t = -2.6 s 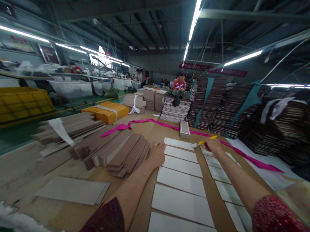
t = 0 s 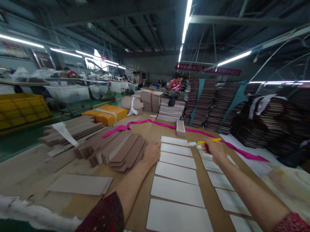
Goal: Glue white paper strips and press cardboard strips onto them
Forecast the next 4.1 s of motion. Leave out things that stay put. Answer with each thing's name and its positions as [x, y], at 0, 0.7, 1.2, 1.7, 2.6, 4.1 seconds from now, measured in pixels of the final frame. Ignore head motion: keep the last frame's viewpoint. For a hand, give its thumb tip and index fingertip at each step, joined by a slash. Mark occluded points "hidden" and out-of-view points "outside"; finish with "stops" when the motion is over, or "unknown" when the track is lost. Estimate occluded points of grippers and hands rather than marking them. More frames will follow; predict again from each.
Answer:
yellow-handled glue brush: [204, 142] [183, 149] [177, 152] [193, 154] [212, 152] [193, 167]
left hand: [158, 149]/[160, 150] [154, 163]/[160, 163] [155, 163]/[160, 165] [155, 163]/[160, 164] [154, 162]/[159, 162] [152, 176]/[156, 178]
right hand: [202, 139]/[203, 142] [182, 146]/[181, 148] [175, 149]/[175, 151] [192, 152]/[193, 155] [209, 150]/[209, 152] [192, 163]/[192, 168]

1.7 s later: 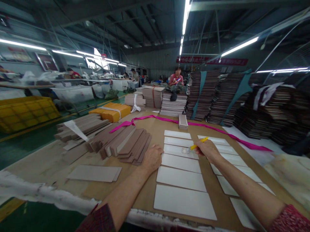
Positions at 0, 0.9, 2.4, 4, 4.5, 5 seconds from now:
yellow-handled glue brush: [195, 146] [213, 143] [195, 157] [179, 167] [186, 170] [192, 172]
left hand: [159, 154]/[164, 155] [158, 153]/[163, 154] [157, 165]/[160, 168] [153, 181]/[157, 185] [156, 180]/[154, 185] [155, 184]/[156, 188]
right hand: [194, 143]/[195, 146] [211, 141]/[210, 142] [194, 153]/[194, 157] [178, 163]/[178, 166] unknown

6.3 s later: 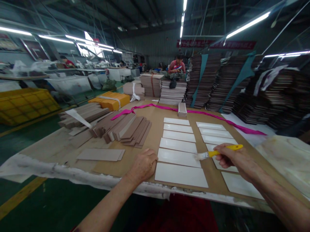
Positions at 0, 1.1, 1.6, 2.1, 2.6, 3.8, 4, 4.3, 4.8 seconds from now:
yellow-handled glue brush: [218, 152] [179, 168] [195, 168] [217, 171] [228, 175] [186, 171] [186, 172] [197, 173] [220, 176]
left hand: [153, 159]/[156, 163] [151, 177]/[156, 181] stops
right hand: [214, 148]/[215, 150] [176, 163]/[176, 166] [191, 164]/[191, 167] [212, 166]/[212, 170] [224, 168]/[223, 173] [185, 167]/[182, 170] [185, 166]/[182, 171] [195, 167]/[192, 171] [218, 169]/[214, 173]

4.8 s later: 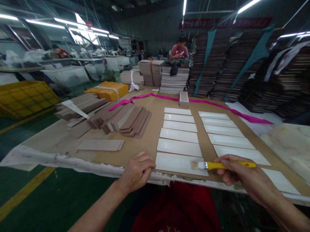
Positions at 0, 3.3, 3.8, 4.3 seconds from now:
grey-brown cardboard strip: [99, 145] [104, 146] [100, 144] [166, 197]
left hand: [151, 164]/[156, 169] [107, 154]/[115, 142] [109, 152]/[112, 140] [161, 209]/[168, 191]

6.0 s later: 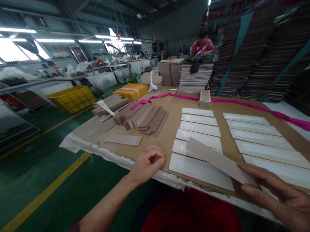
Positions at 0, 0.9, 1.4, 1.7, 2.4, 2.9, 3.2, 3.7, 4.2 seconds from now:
grey-brown cardboard strip: [219, 161] [198, 168] [197, 168] stops
left hand: [165, 158]/[164, 162] [172, 169]/[170, 165] [172, 168]/[172, 163] [173, 167]/[173, 163] [172, 166]/[174, 163] stops
right hand: [245, 186]/[243, 167] [222, 182]/[218, 167] [220, 183]/[217, 168] [219, 183]/[216, 168] [220, 183]/[215, 168] [223, 183]/[214, 168] stops

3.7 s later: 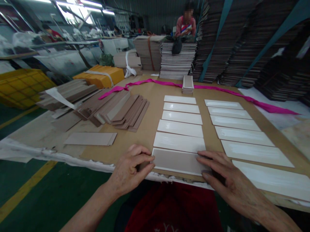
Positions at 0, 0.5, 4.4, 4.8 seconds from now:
grey-brown cardboard strip: [179, 161] [178, 161] [179, 71] [149, 126]
white paper strip: [179, 162] [179, 162] [179, 73] [151, 128]
right hand: [205, 173]/[196, 159] [206, 173]/[196, 161] [191, 81]/[188, 77] unknown

